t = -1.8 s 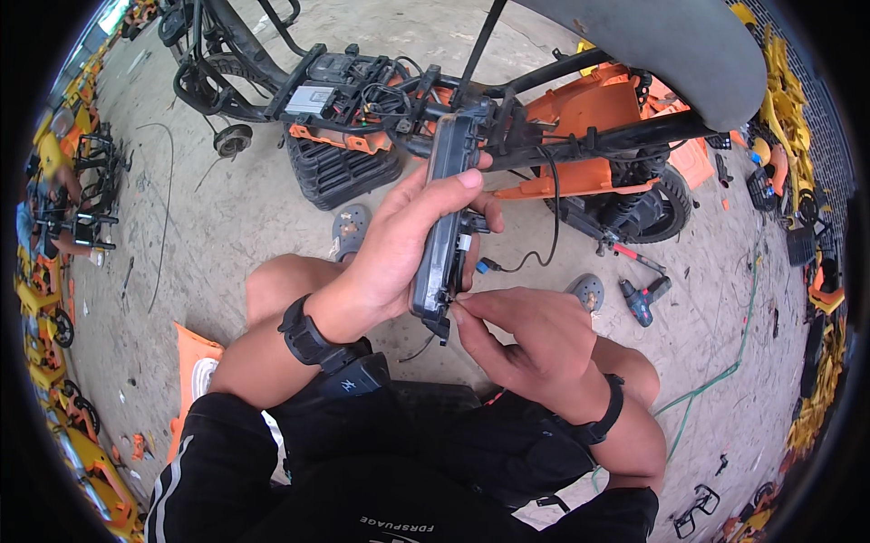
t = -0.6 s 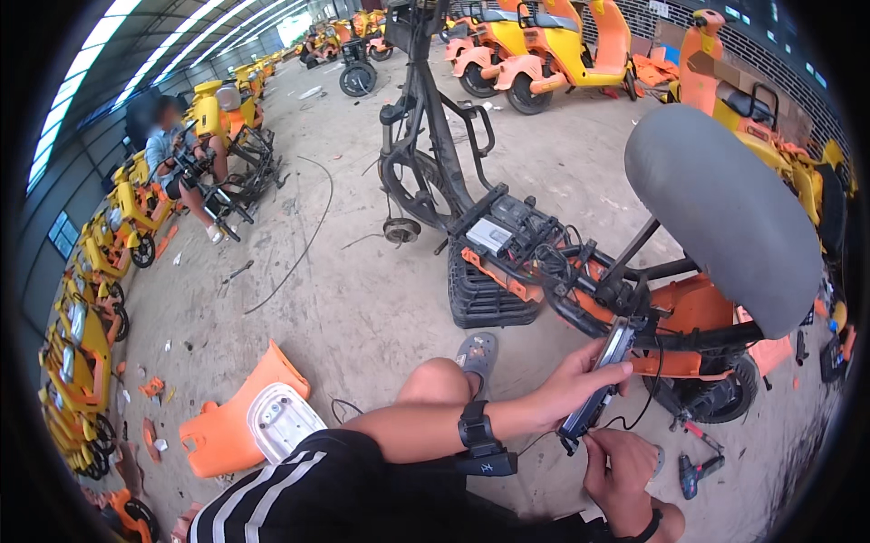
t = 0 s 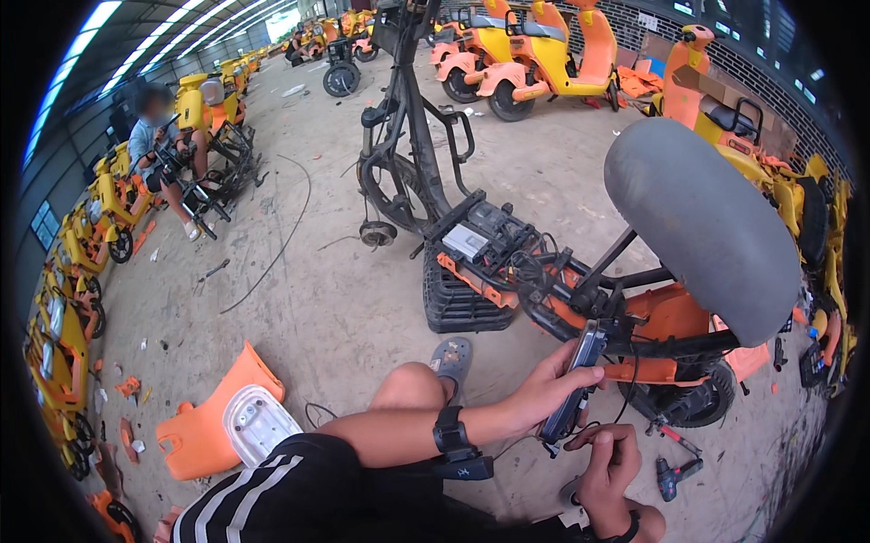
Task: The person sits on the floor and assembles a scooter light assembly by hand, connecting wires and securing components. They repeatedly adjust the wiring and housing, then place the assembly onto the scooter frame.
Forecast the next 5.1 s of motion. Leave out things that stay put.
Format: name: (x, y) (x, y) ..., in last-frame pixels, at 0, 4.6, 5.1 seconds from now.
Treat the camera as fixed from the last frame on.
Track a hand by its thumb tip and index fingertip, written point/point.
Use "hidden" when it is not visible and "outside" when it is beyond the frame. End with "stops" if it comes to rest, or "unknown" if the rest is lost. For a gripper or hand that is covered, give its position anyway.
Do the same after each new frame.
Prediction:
black scooter tail light assembly with wires: (575, 386) (554, 368) (555, 369)
right hand: (605, 431)/(597, 437) (596, 357)/(573, 361) (595, 355)/(574, 360)

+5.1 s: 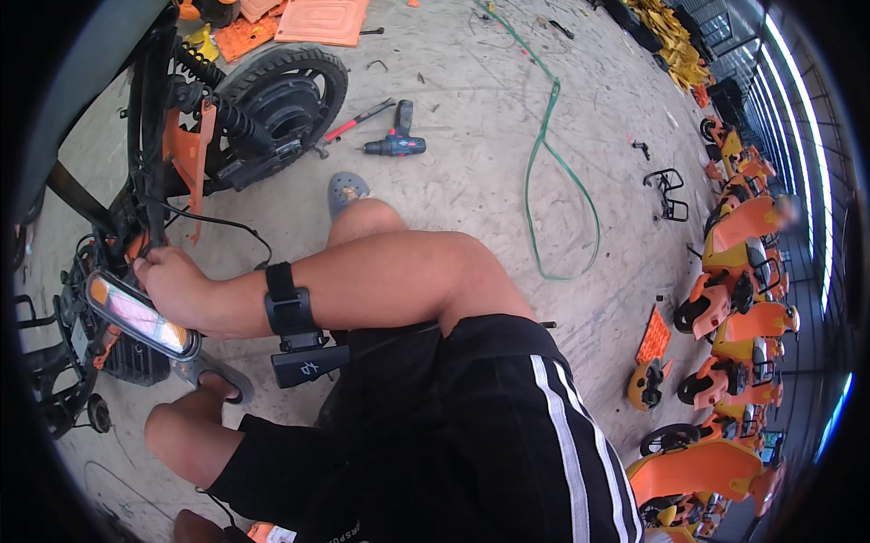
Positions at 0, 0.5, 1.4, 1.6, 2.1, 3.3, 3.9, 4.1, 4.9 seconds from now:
black scooter tail light assembly with wires: (141, 315) (147, 315) (157, 288) (143, 297) (138, 303) (129, 316) (126, 330) (124, 332) (133, 329)
right hand: (137, 259)/(139, 286) (140, 259)/(146, 289) (164, 261)/(180, 267) (153, 243)/(170, 266) (133, 261)/(148, 258) (155, 301)/(150, 291) (163, 325)/(154, 318) (163, 326)/(155, 319) (160, 309)/(158, 305)

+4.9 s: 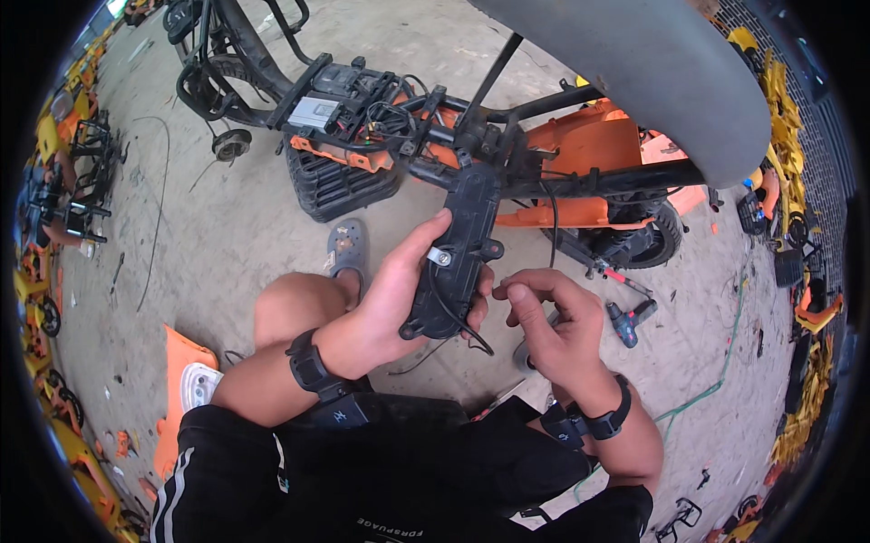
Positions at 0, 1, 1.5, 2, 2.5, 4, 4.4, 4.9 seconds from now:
black scooter tail light assembly with wires: (455, 252) (449, 256) (454, 258) (457, 261) (460, 262) (462, 274) stops
left hand: (438, 211)/(494, 247) (425, 205)/(483, 255) (435, 209)/(485, 264) (437, 210)/(484, 267) (443, 215)/(484, 273) (448, 226)/(480, 303) (450, 228)/(480, 306) (450, 227)/(488, 298)
right hand: (509, 292)/(508, 285) (492, 336)/(493, 317) (487, 334)/(491, 320) (479, 340)/(496, 341) (479, 337)/(491, 340) (473, 322)/(477, 327) (477, 319)/(471, 331) (472, 325)/(471, 335)

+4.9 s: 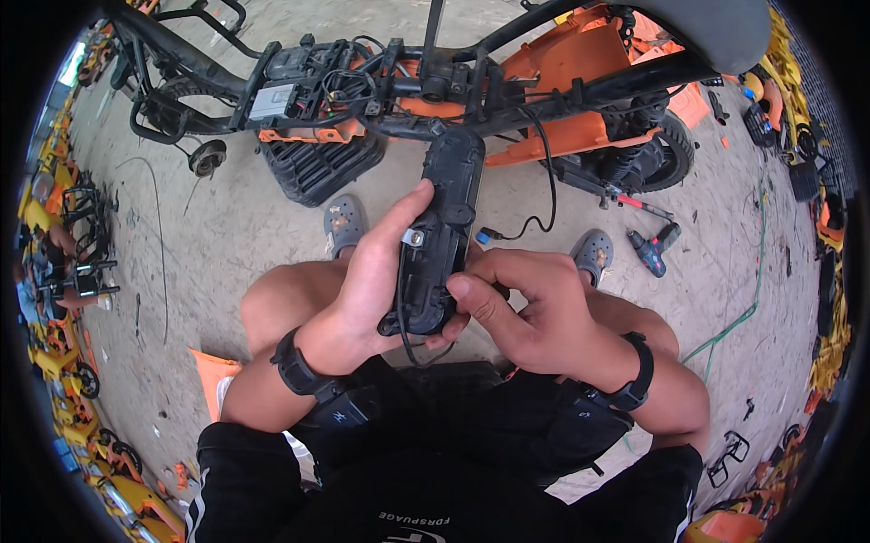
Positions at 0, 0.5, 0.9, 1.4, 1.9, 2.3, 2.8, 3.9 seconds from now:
black scooter tail light assembly with wires: (439, 232) (445, 235) (441, 226) (428, 218) (428, 218) (430, 218) (420, 210) (413, 210)
left hand: (414, 178)/(475, 251) (420, 180)/(476, 258) (408, 168)/(471, 243) (395, 170)/(456, 233) (385, 170)/(456, 238) (389, 170)/(458, 239) (378, 169)/(447, 235) (360, 179)/(437, 246)
right hand: (455, 288)/(459, 298) (455, 297)/(457, 304) (458, 305)/(469, 311) (452, 300)/(468, 313) (457, 300)/(449, 324) (459, 314)/(451, 334) (461, 303)/(464, 316) (450, 297)/(463, 344)

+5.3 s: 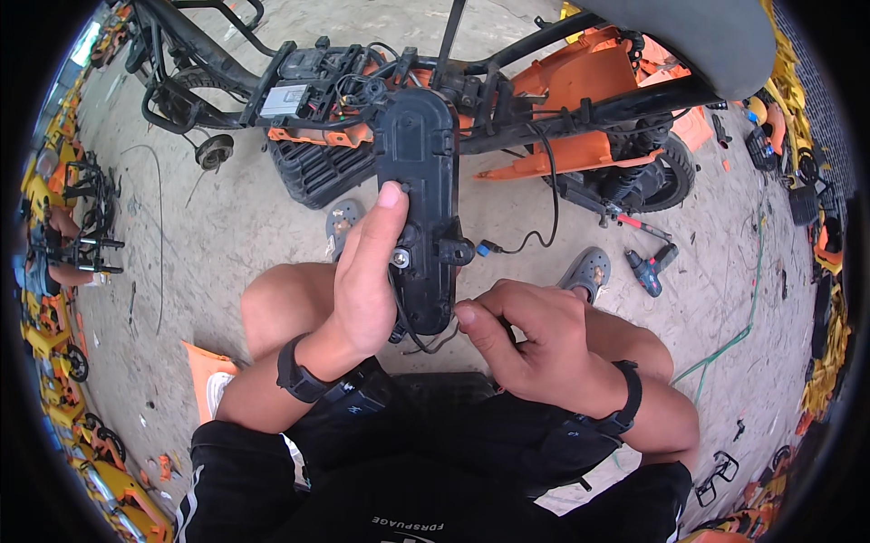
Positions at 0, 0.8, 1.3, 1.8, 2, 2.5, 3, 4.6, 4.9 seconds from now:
left hand: (377, 179)/(443, 232) (376, 180)/(442, 244) (375, 166)/(432, 219) (380, 166)/(436, 226) (385, 167)/(440, 226) (385, 168)/(439, 225) (383, 170)/(441, 231) (390, 164)/(449, 241) (399, 167)/(451, 235)
right hand: (459, 314)/(471, 322) (456, 296)/(467, 341) (458, 310)/(460, 299) (470, 301)/(470, 286) (470, 305)/(471, 294) (461, 315)/(455, 306) (470, 309)/(471, 295) (486, 304)/(482, 291) (478, 311)/(472, 302)

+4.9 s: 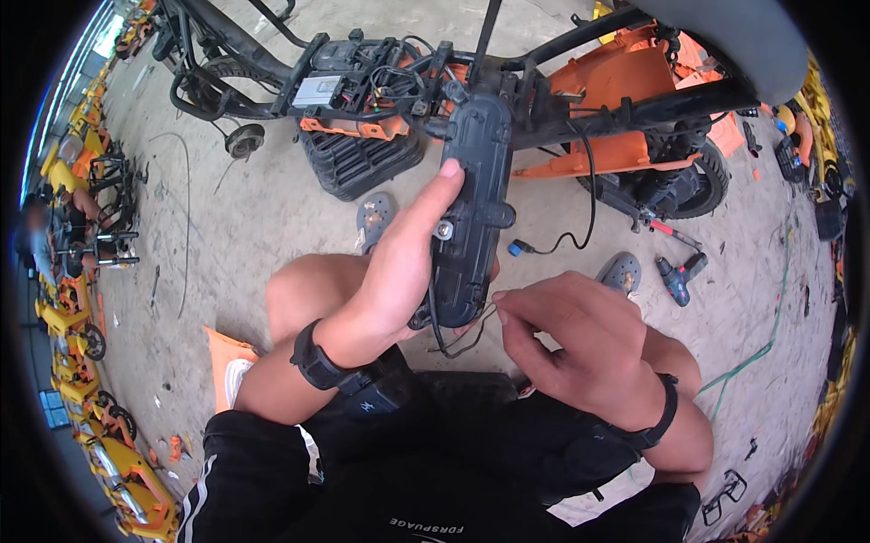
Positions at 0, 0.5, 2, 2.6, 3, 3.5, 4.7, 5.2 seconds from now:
black scooter tail light assembly with wires: (468, 212) (462, 204) (466, 206) (454, 201) (447, 197) (452, 200) stops
left hand: (439, 157)/(491, 230) (436, 160)/(477, 218) (432, 161)/(478, 223) (399, 176)/(468, 233) (398, 159)/(461, 213) (408, 164)/(468, 216) (417, 148)/(473, 213) (420, 150)/(472, 209)
right hand: (515, 310)/(510, 300) (500, 311)/(497, 296) (511, 321)/(503, 302) (492, 313)/(487, 319) (492, 310)/(491, 302) (506, 313)/(500, 299) (504, 307)/(506, 291) (500, 308)/(500, 299)

